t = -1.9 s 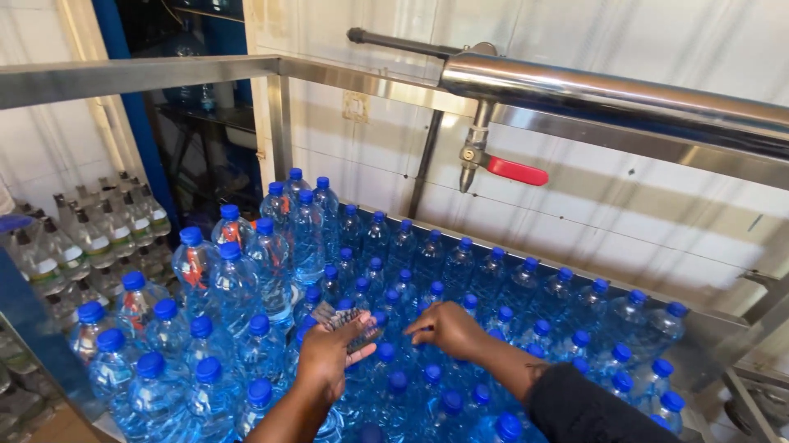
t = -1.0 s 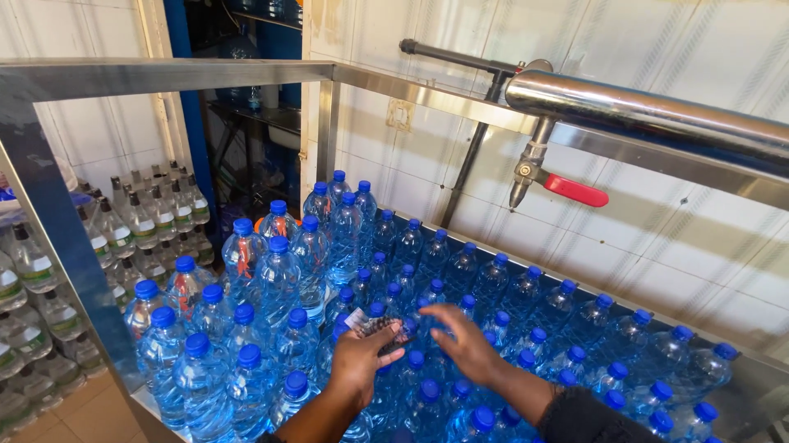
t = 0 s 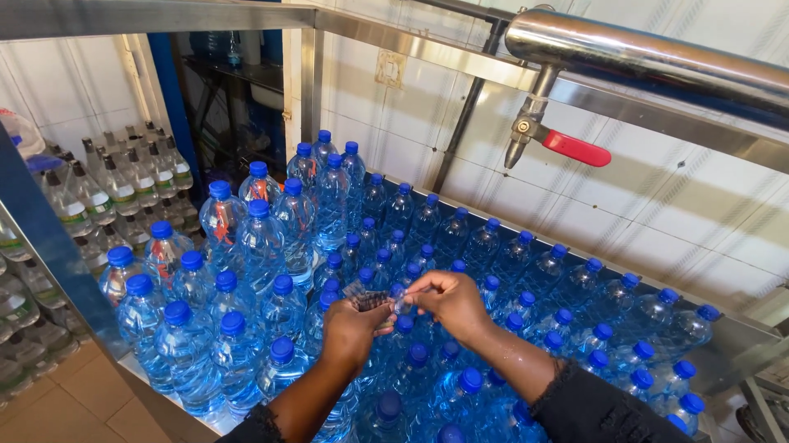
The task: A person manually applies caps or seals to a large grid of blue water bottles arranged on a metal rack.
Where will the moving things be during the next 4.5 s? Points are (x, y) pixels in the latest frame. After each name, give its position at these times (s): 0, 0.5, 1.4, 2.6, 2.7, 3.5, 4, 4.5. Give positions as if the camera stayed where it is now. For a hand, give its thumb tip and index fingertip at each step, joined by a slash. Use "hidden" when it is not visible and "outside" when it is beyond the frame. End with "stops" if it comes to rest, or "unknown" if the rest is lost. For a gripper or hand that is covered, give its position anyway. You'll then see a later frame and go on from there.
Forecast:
clear plastic seal: (402, 300) (443, 299) hidden hidden hidden hidden hidden hidden
right hand: (408, 294)/(406, 296) (448, 301)/(442, 295) (426, 337)/(430, 287) (457, 286)/(453, 283) (454, 285)/(452, 281) (422, 310)/(428, 266) (393, 307)/(400, 302) (403, 293)/(407, 295)

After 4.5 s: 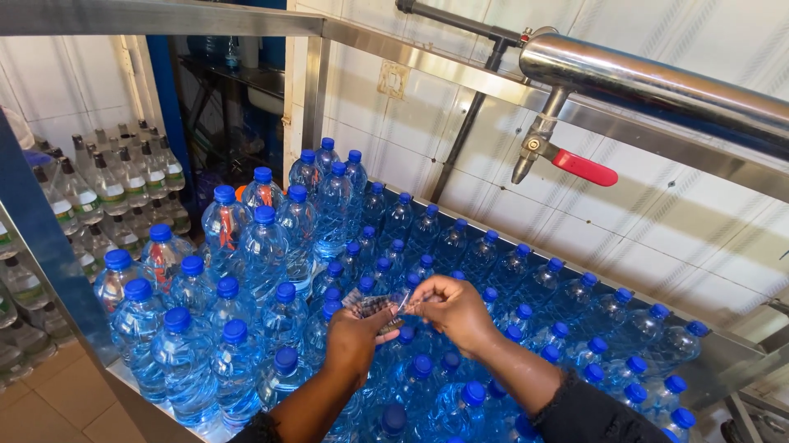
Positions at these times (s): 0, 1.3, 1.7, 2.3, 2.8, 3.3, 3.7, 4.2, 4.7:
bunch of clear printed plastic seals: (371, 305) (369, 307) (377, 308) (397, 326) (388, 313) outside outside outside (431, 393)
clear plastic seal: (404, 303) (456, 276) hidden hidden hidden hidden hidden hidden hidden
clear plastic seal: hidden hidden hidden hidden (422, 324) outside outside outside (480, 357)
left hand: (396, 305)/(394, 303) (393, 308)/(391, 304) (400, 311)/(389, 296) (416, 338)/(417, 334) (394, 309)/(404, 307) outside outside outside (450, 399)/(450, 397)
right hand: (408, 302)/(413, 304) (460, 269)/(461, 271) (449, 286)/(448, 261) (381, 309)/(382, 310) (420, 303)/(416, 308) outside outside outside (479, 364)/(471, 351)

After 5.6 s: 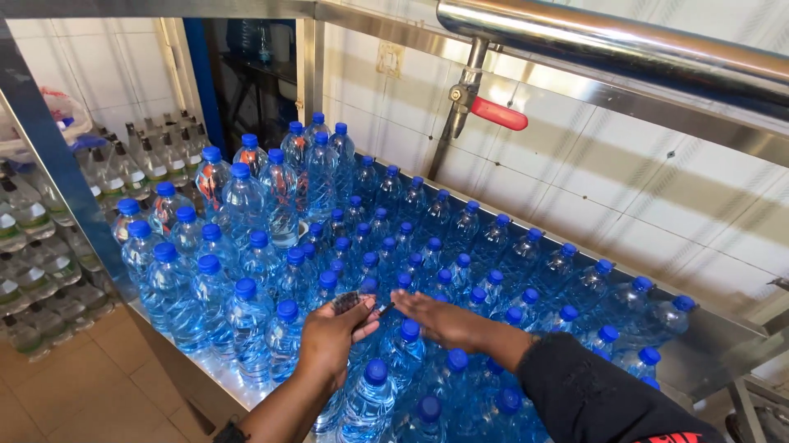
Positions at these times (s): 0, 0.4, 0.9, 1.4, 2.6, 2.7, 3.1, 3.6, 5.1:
bunch of clear printed plastic seals: (353, 304) (380, 303) (390, 307) (390, 308) (385, 305) (380, 304) (383, 304) (381, 304) (399, 296)
clear plastic seal: hidden hidden hidden (414, 310) (445, 297) (444, 297) (443, 297) hidden hidden
left hand: (369, 302)/(371, 297) (405, 310)/(407, 307) (414, 311)/(414, 309) (411, 308)/(407, 324) (396, 302)/(399, 298) (392, 302)/(395, 297) (393, 298)/(397, 294) (393, 299)/(396, 295) (419, 287)/(385, 294)
right hand: (420, 335)/(393, 300) (405, 305)/(406, 308) (413, 310)/(413, 310) (421, 303)/(421, 305) (445, 293)/(440, 290) (448, 292)/(442, 288) (446, 293)/(441, 288) (455, 309)/(428, 293) (453, 272)/(448, 270)

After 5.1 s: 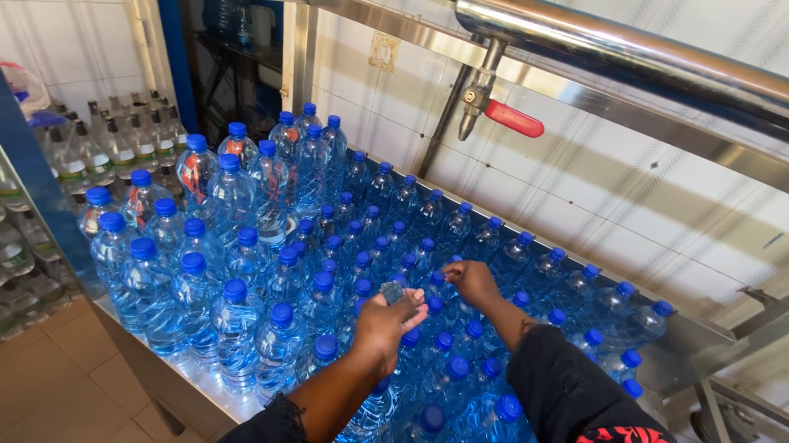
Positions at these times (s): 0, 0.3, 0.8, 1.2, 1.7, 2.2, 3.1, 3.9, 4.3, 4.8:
bunch of clear printed plastic seals: (398, 299) (405, 303) (402, 299) (393, 295) (392, 299) (394, 296) (407, 294) outside outside outside
clear plastic seal: hidden hidden hidden hidden (413, 300) (469, 257) hidden hidden hidden hidden
clear plastic seal: hidden hidden hidden hidden hidden hidden hidden outside outside (526, 370)
left hand: (422, 291)/(381, 297) (410, 293)/(421, 294) (412, 291)/(414, 290) (407, 292)/(407, 289) (409, 291)/(408, 290) (411, 293)/(408, 291) (413, 289)/(415, 285) outside outside outside/(483, 437)
right hand: (446, 273)/(440, 271) (441, 263)/(439, 260) (428, 284)/(434, 249) (409, 295)/(415, 292) (417, 291)/(418, 290) (469, 252)/(464, 246) (447, 253)/(461, 230) outside outside (534, 376)/(523, 367)

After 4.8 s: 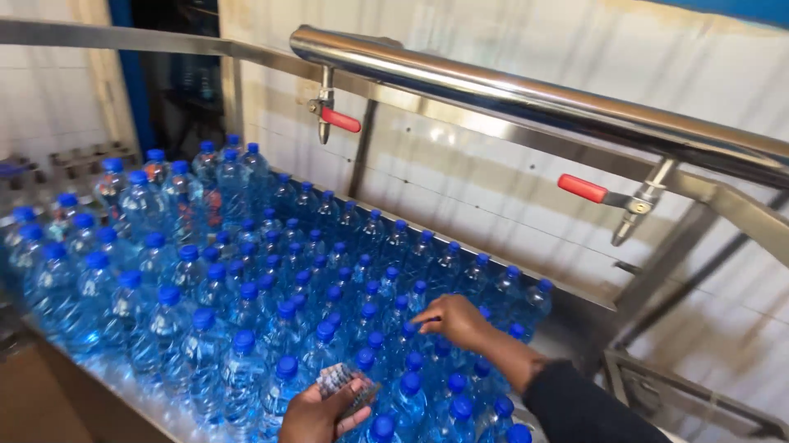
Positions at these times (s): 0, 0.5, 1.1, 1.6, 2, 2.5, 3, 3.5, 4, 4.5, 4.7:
bunch of clear printed plastic seals: (345, 386) (330, 354) (343, 317) (341, 322) (326, 315) (304, 322) (320, 314) (348, 304) stops
clear plastic seal: (412, 326) (384, 313) hidden hidden hidden hidden hidden hidden hidden hidden hidden
clear plastic seal: hidden hidden hidden hidden hidden hidden hidden (370, 306) (386, 291) (377, 302) (380, 306)
left hand: (355, 376)/(356, 376) (326, 345)/(325, 342) (357, 310)/(359, 308) (356, 314)/(357, 317) (345, 309)/(340, 310) (319, 311)/(312, 313) (339, 306)/(325, 305) (374, 305)/(366, 305) (360, 306)/(355, 304) (355, 301)/(350, 300) (352, 302)/(351, 300)
right hand: (418, 330)/(410, 324) (384, 323)/(376, 319) (359, 316)/(363, 308) (363, 310)/(359, 296) (372, 285)/(358, 289) (341, 296)/(343, 300) (357, 314)/(333, 300) (368, 304)/(368, 303) (396, 285)/(380, 282) (376, 303)/(372, 294) (378, 296)/(362, 291)

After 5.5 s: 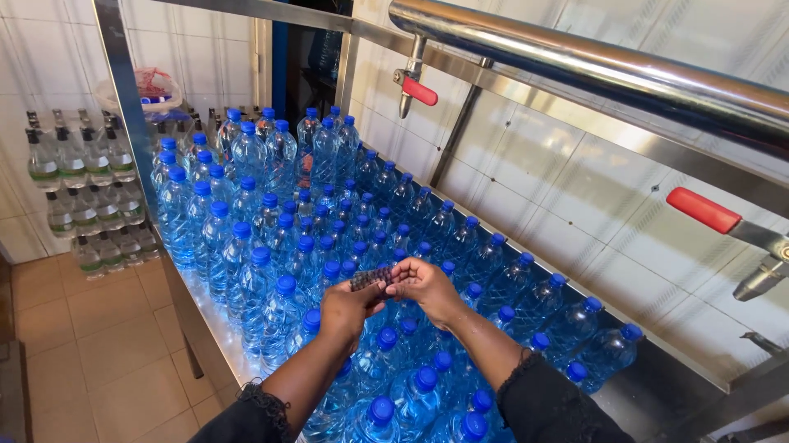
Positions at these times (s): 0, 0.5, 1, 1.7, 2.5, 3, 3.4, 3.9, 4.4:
clear plastic seal: hidden (387, 284) (398, 277) (390, 294) (423, 270) (421, 271) hidden hidden hidden
right hand: (385, 288)/(391, 273) (395, 286)/(390, 286) (413, 273)/(401, 266) (392, 283)/(390, 281) (425, 275)/(423, 265) (422, 267)/(424, 262) (431, 282)/(410, 262) (385, 285)/(386, 283) (388, 290)/(392, 281)

